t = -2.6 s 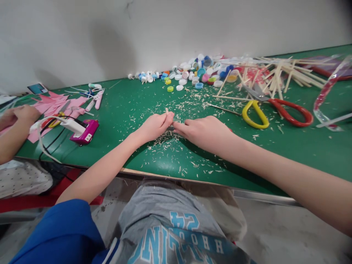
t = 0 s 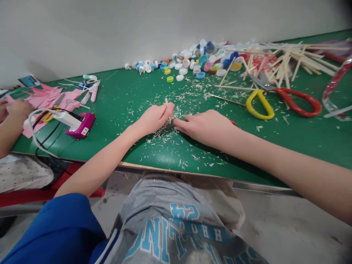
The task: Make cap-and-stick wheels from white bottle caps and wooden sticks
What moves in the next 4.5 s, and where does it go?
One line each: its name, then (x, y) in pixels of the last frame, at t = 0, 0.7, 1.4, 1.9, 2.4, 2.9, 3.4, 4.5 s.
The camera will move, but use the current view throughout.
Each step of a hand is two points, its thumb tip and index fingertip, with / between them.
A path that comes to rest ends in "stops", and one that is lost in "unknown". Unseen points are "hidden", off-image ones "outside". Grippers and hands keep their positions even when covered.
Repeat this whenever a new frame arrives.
right hand: (178, 128)/(179, 124) (179, 127)/(179, 123) (178, 127)/(180, 123) (180, 128)/(178, 123) (179, 124)/(180, 118) (182, 128)/(179, 124) (185, 124)/(180, 118) (183, 126)/(182, 123)

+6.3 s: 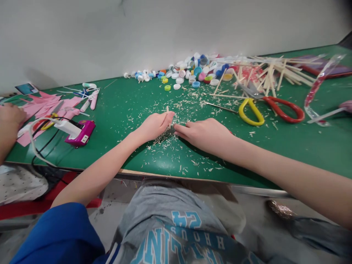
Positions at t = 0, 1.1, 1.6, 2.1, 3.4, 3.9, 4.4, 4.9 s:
short wooden stick: (168, 115) (173, 112) (174, 112) (174, 113) (172, 105) stops
red-handled craft knife: (174, 131) (176, 125) (177, 126) (176, 129) (175, 118) (177, 116) (177, 113) (176, 117)
left hand: (173, 111)/(170, 124) (176, 108)/(171, 121) (178, 108)/(171, 122) (179, 108)/(173, 120) (177, 98)/(172, 111) (177, 98)/(173, 111) (177, 98)/(173, 111) (178, 97)/(170, 112)
right hand: (178, 134)/(179, 130) (179, 126)/(180, 123) (179, 127)/(181, 125) (179, 130)/(182, 129) (179, 119)/(182, 119) (179, 118)/(182, 118) (180, 116)/(182, 114) (181, 120)/(180, 117)

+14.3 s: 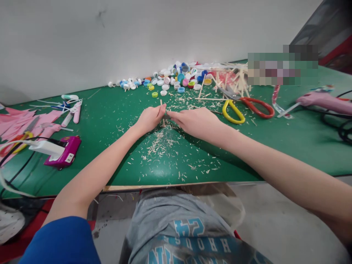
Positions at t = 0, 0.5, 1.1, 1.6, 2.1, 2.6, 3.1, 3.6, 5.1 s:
red-handled craft knife: (167, 117) (166, 122) stops

